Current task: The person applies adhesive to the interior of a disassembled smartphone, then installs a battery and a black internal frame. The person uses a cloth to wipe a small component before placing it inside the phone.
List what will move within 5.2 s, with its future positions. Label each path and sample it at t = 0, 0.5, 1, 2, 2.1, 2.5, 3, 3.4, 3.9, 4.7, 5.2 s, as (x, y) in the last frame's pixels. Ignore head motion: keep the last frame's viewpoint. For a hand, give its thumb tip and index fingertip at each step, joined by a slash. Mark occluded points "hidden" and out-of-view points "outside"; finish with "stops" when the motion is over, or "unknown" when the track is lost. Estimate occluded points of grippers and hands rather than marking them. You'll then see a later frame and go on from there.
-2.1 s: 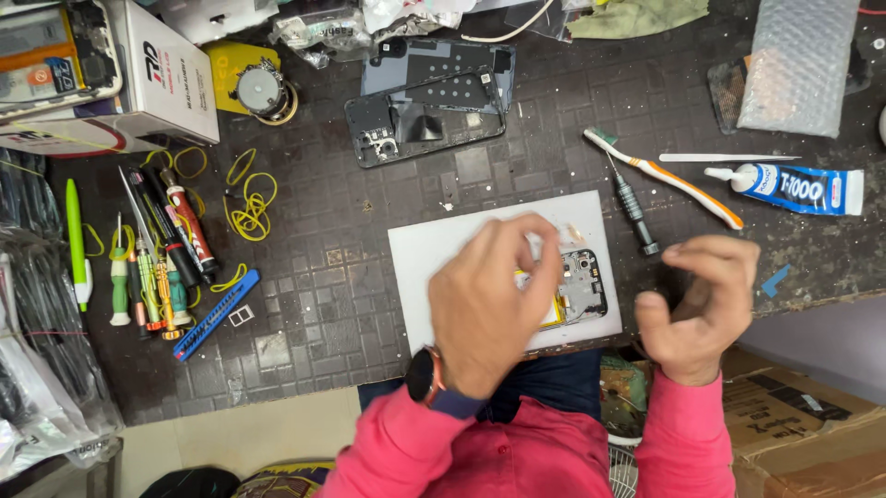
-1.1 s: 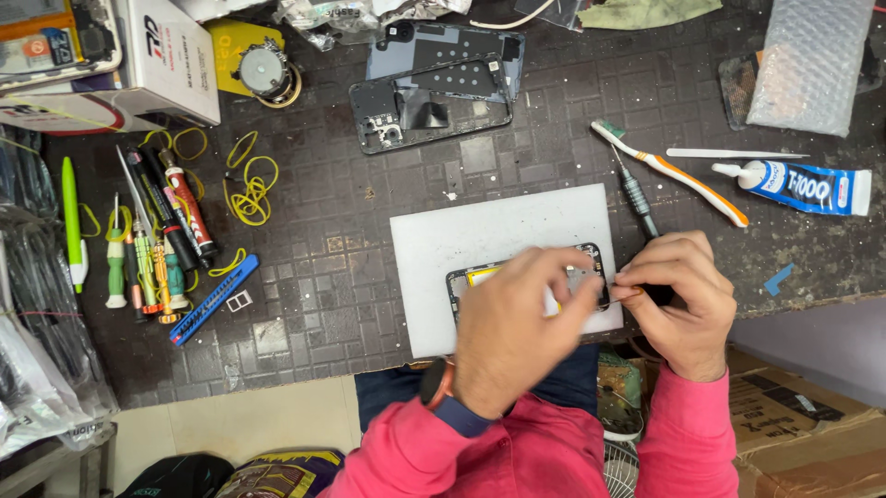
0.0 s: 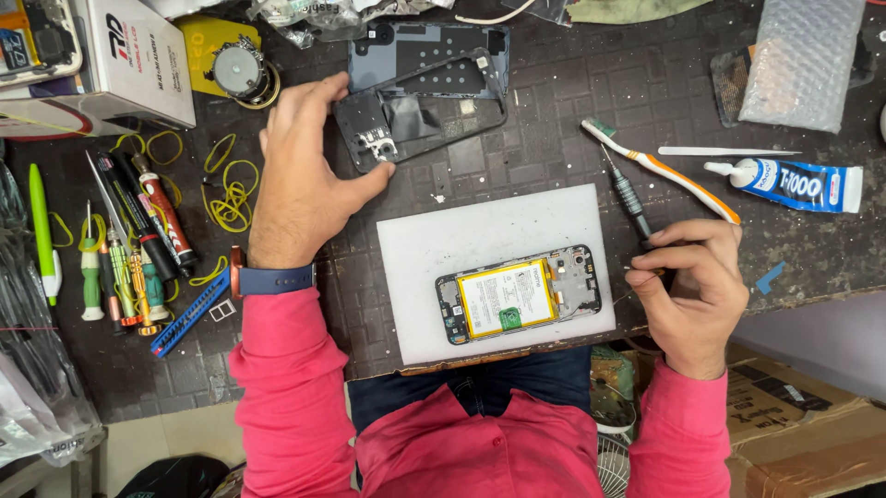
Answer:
black internal phone frame: (421, 112) (397, 102) (412, 101) (518, 280) (510, 280) (526, 275) (510, 251) (506, 253) (438, 279) (512, 285) (503, 286)
thin orange button strip: (627, 268) (625, 265) (630, 261) hidden hidden hidden hidden hidden hidden (667, 264) (667, 258)
left hand: (383, 171)/(341, 78) (381, 169)/(338, 88) (383, 163)/(332, 76) (458, 266)/(434, 252) (449, 267)/(433, 250) (453, 268)/(437, 254) (453, 257)/(441, 241) (448, 233)/(434, 218) (403, 188)/(403, 188) (463, 266)/(467, 249) (445, 292)/(489, 197)
right hand: (623, 265)/(640, 264) (621, 260)/(638, 263) (627, 262)/(644, 265) (692, 243)/(704, 249) (696, 240)/(708, 247) (701, 240)/(712, 249) (696, 244)/(708, 246) (703, 246)/(714, 252) (703, 249)/(721, 251) (678, 244)/(692, 247) (674, 245)/(690, 253)

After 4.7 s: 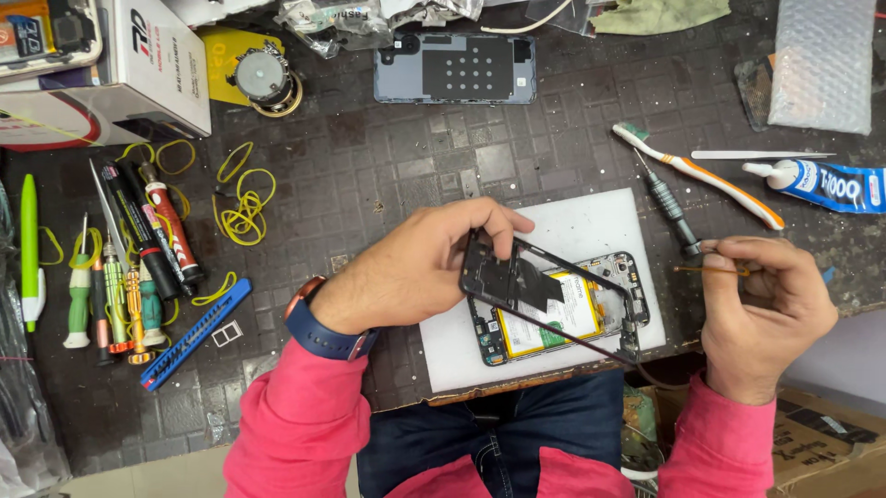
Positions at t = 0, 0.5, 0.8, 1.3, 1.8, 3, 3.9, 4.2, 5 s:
black internal phone frame: (552, 295) (544, 296) (541, 299) (539, 298) (558, 280) (543, 321) stops
thin orange button strip: (709, 270) (707, 263) (683, 310) (623, 425) hidden (447, 442) (391, 423) (396, 426) (500, 398)
left hand: (493, 279)/(499, 258) (476, 308)/(521, 201) (477, 337)/(517, 205) (498, 306)/(520, 224) (516, 283)/(541, 198) (526, 243)/(514, 241) (525, 246)/(511, 249) (526, 244)/(511, 250) (530, 244)/(516, 242)
right hand: (718, 248)/(735, 248) (714, 249)/(733, 255) (700, 252)/(717, 258) (601, 416)/(608, 398) outside (444, 415)/(455, 403) (404, 408)/(407, 391) (405, 407)/(407, 392) (468, 397)/(477, 396)

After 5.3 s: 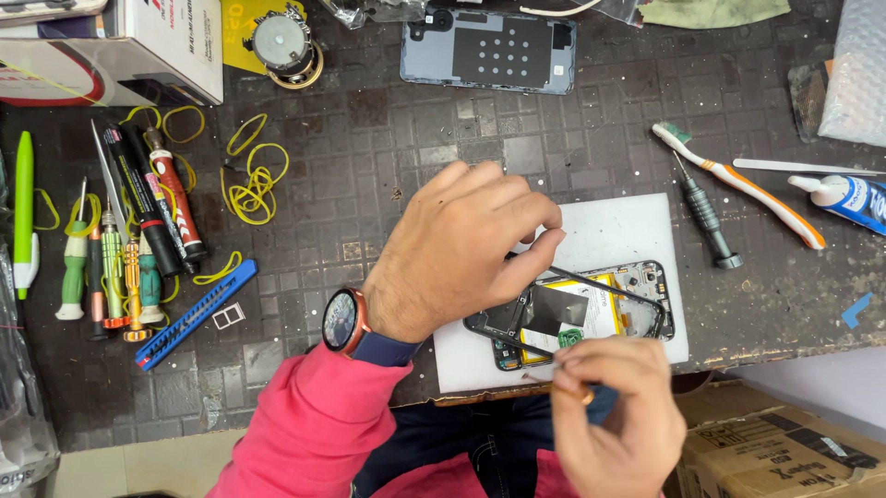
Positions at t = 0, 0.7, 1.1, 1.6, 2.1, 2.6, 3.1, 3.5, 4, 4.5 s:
black internal phone frame: (566, 318) (567, 317) (565, 318) (564, 318) (564, 317) (564, 317) (567, 317) (564, 315) (565, 335) (572, 364)
thin orange button strip: (559, 386) (571, 309) (560, 282) (556, 276) (554, 278) (560, 278) (556, 278) (553, 275) hidden hidden
left hand: (552, 239)/(544, 233) (533, 274)/(537, 260) (528, 275)/(529, 269) (538, 279)/(528, 273) (537, 284)/(527, 276) (533, 284)/(527, 279) (535, 282)/(530, 276) (535, 282)/(527, 273) (543, 305)/(532, 293) (559, 339)/(544, 326)
right hand: (563, 358)/(580, 361) (577, 315)/(589, 308) (565, 295)/(574, 285) (561, 290)/(572, 286) (557, 294)/(570, 282) (568, 289)/(581, 280) (565, 288)/(577, 278) (562, 285)/(573, 278) (563, 305)/(572, 288) (574, 327)/(580, 311)

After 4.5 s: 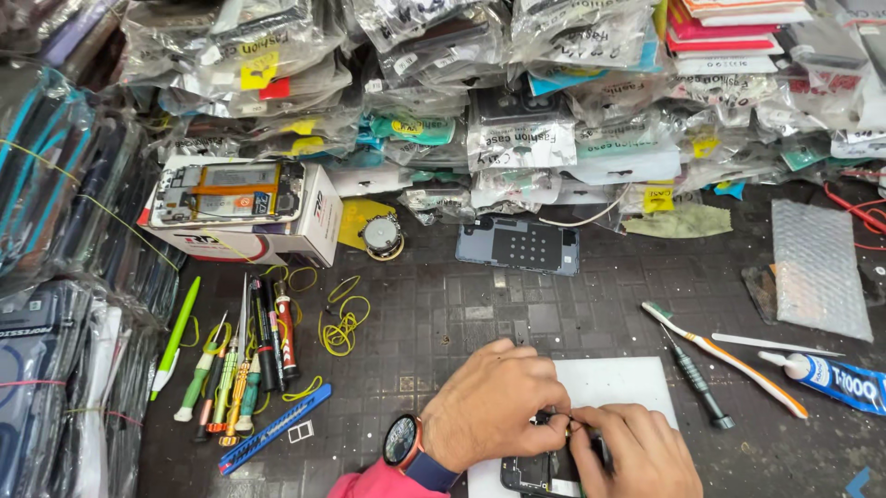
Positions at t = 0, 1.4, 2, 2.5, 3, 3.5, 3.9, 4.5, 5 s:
black internal phone frame: (574, 457) (576, 429) (574, 424) stops
left hand: (562, 430)/(550, 420) (544, 398)/(544, 383) (546, 393)/(549, 378) (545, 389)/(541, 377) (550, 387)/(542, 377) (546, 388)/(541, 378) (548, 392)/(539, 384) (554, 389)/(546, 383) (547, 397)/(548, 384)
right hand: (578, 428)/(582, 412) (571, 400)/(582, 389) (570, 393)/(581, 387) (568, 391)/(581, 388) (576, 402)/(580, 388) (576, 398)/(586, 390) (574, 403)/(588, 396) (578, 404)/(592, 403) (582, 405)/(590, 409)

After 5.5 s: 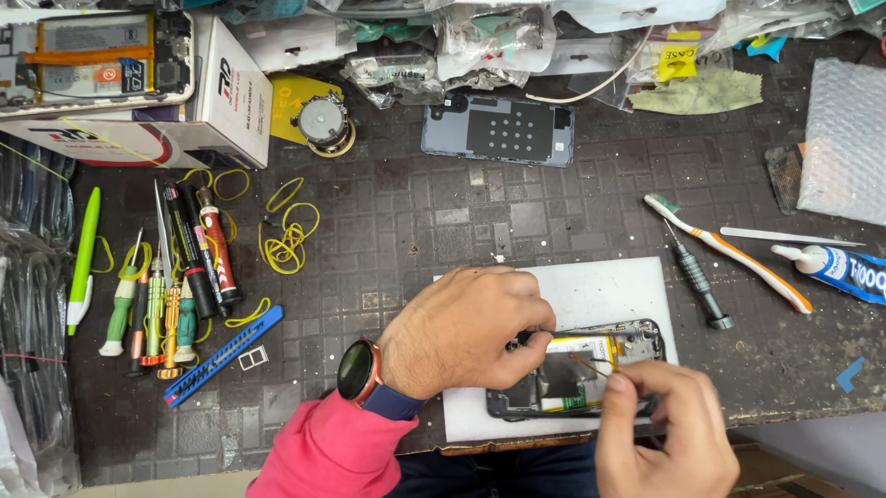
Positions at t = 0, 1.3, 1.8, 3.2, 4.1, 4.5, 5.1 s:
black internal phone frame: (576, 369) (587, 363) (587, 362) (586, 366) (585, 364) (593, 383) (626, 395)
thin orange button strip: (592, 365) (569, 339) (565, 339) (562, 333) (561, 334) (570, 338) (605, 337)
left hand: (538, 345)/(535, 337) (543, 346)/(542, 336) (544, 344)/(538, 336) (547, 344)/(542, 336) (548, 342)/(540, 335) (559, 356)/(559, 339) (548, 360)/(581, 286)
right hand: (616, 376)/(629, 375) (570, 337)/(576, 359) (566, 340)/(573, 356) (574, 346)/(575, 331) (573, 349)/(580, 339) (591, 360)/(590, 341) (631, 350)/(626, 339)

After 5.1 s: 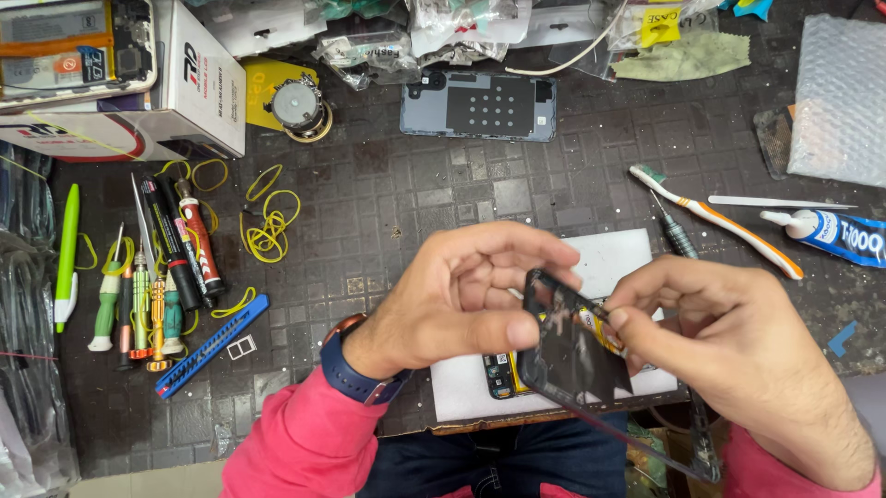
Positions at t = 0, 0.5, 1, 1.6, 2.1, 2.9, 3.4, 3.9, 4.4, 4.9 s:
black internal phone frame: (613, 367) (588, 352) (581, 356) (584, 360) (587, 362) (583, 362) (580, 364) (580, 373) (584, 381) (581, 370)
thin orange button strip: (595, 310) (580, 311) (570, 314) (571, 317) (572, 322) hidden hidden hidden hidden hidden
left hand: (525, 332)/(564, 258) (564, 372)/(576, 232) (570, 367)/(576, 237) (572, 384)/(581, 243) (571, 391)/(582, 248) (572, 393)/(585, 248) (572, 424)/(601, 258) (571, 437)/(600, 273) (571, 446)/(610, 287) (566, 432)/(593, 263)
right hand: (621, 321)/(617, 312) (599, 321)/(590, 307) (586, 328)/(580, 319) (583, 330)/(581, 320) (582, 327)/(583, 324) (586, 332)/(579, 317) (598, 338)/(591, 314) (601, 343)/(601, 317) (605, 351)/(601, 326) (611, 342)/(600, 324)

